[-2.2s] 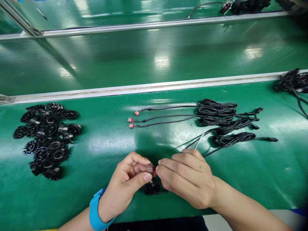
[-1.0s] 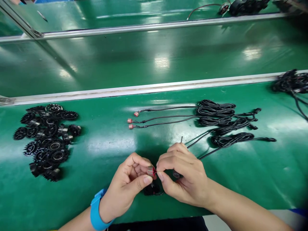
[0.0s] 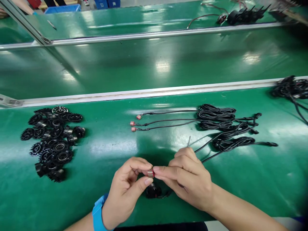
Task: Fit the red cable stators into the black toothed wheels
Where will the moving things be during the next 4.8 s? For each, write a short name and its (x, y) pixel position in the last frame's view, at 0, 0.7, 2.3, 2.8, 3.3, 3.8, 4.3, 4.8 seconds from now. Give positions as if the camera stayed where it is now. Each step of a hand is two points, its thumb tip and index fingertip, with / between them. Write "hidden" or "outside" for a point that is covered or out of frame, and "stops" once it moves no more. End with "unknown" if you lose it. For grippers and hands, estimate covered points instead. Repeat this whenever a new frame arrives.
red stator with black cable: (151, 173) (151, 171) (148, 170) (189, 156) (212, 150) (144, 165) (140, 166) (146, 167)
black toothed wheel: hidden hidden hidden hidden (97, 142) (138, 169) (135, 169) (139, 170)
small screwdriver: (188, 145) (183, 162) (181, 163) (209, 157) (205, 152) (178, 148) (176, 148) (180, 149)
left hand: (150, 177)/(150, 171) (151, 174)/(151, 168) (148, 171)/(149, 168) unknown
right hand: (161, 170)/(156, 169) (160, 169)/(157, 173) (159, 166)/(153, 167) (192, 156)/(188, 160) (206, 153)/(203, 157) (153, 167)/(148, 164) (149, 171)/(144, 165) (156, 172)/(149, 168)

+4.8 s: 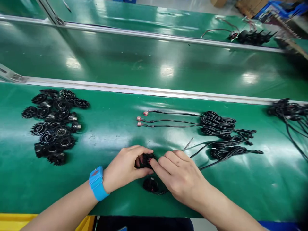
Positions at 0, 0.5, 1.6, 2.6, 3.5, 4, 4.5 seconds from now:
red stator with black cable: (140, 124) (140, 124) (140, 124) (140, 124) (156, 156) (197, 148) (199, 143)
black toothed wheel: (145, 161) (146, 162) (152, 159) (150, 164) stops
small screwdriver: (186, 146) (186, 146) (178, 162) (190, 153) (183, 139) (208, 145) (214, 143)
left hand: (147, 169)/(154, 153) (150, 172)/(156, 157) (151, 167)/(158, 160) (141, 128)/(143, 126) (152, 160)/(157, 160) unknown
right hand: (160, 165)/(153, 161) (156, 163)/(152, 162) (174, 166)/(184, 166) (179, 146)/(171, 144) (161, 155)/(159, 156) (198, 146)/(193, 148) (198, 141)/(194, 143)

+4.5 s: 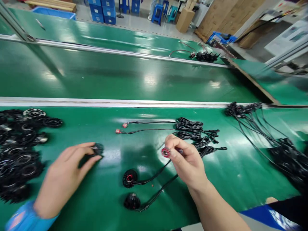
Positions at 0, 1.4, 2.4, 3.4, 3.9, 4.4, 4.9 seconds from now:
red stator with black cable: (166, 152) (133, 155) (134, 159) (135, 155) (135, 157) (135, 156) (134, 166)
black toothed wheel: hidden (129, 156) (131, 158) (133, 156) (136, 157) (135, 157) (135, 166)
small screwdriver: (178, 151) (148, 144) (158, 140) (152, 150) (151, 149) (151, 151) (169, 141)
right hand: (166, 150)/(163, 152) (141, 158)/(135, 155) (141, 162)/(137, 161) (158, 154)/(154, 155) (153, 151)/(150, 152) (149, 156)/(149, 155) (182, 150)/(170, 147)

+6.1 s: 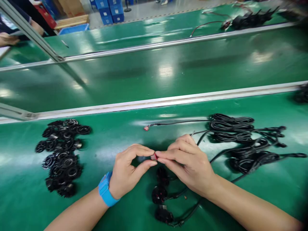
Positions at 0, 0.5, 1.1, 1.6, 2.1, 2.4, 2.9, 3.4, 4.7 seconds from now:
red stator with black cable: (154, 157) (181, 149) (176, 142) (156, 151) (156, 154) (155, 155) (156, 156) (156, 155) (158, 159)
black toothed wheel: hidden hidden (141, 141) (152, 148) (150, 156) (150, 157) (151, 157) (156, 155) (158, 158)
small screwdriver: (190, 136) (200, 143) (199, 140) (194, 136) (192, 138) (191, 138) (189, 136) (180, 140) (172, 154)
right hand: (159, 157)/(155, 154) (186, 148)/(183, 148) (180, 142)/(178, 143) (161, 151)/(160, 152) (160, 155)/(159, 155) (159, 155)/(157, 155) (160, 162)/(158, 160) (179, 136)/(174, 140) (165, 154)/(173, 160)

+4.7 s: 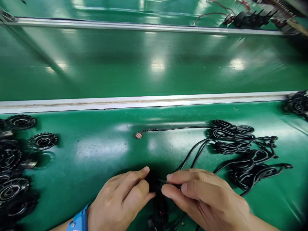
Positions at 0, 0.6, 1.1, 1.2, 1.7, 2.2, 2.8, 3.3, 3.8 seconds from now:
red stator with black cable: (154, 183) (149, 193) stops
red stator with black cable: (139, 135) (139, 135) (142, 152) (149, 155) (154, 169) (164, 180) (159, 176) (183, 181) (286, 142)
black toothed wheel: (154, 183) (149, 193) stops
small screwdriver: (179, 187) (186, 155) (190, 137) (205, 143) (210, 150) (204, 184) (219, 152) (219, 176) (255, 151)
left hand: (152, 191)/(147, 185) (139, 174)/(139, 163) (143, 153)/(132, 132) (150, 167)/(141, 144) (153, 175)/(147, 162) (162, 186)/(155, 172) (156, 184)/(140, 167) (82, 144)/(75, 134) (107, 147)/(103, 123)
right hand: (170, 189)/(180, 197) (169, 154)/(156, 146) (148, 157)/(150, 152) (158, 163)/(158, 159) (162, 179)/(159, 170) (181, 182)/(178, 186) (171, 182)/(165, 177) (194, 176)/(186, 180) outside/(242, 142)

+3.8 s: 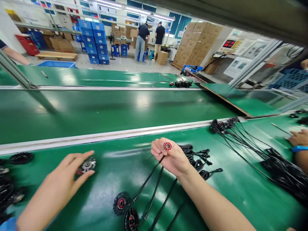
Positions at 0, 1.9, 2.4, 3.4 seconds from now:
red stator with black cable: (167, 146) (121, 184) (124, 178) (125, 172)
black toothed wheel: (88, 166) (116, 187) (120, 178) (124, 171)
small screwdriver: (161, 153) hidden (149, 159) (140, 166)
left hand: (93, 169)/(92, 153) (130, 194)/(128, 171) (126, 190)/(126, 178) (124, 185)/(128, 186)

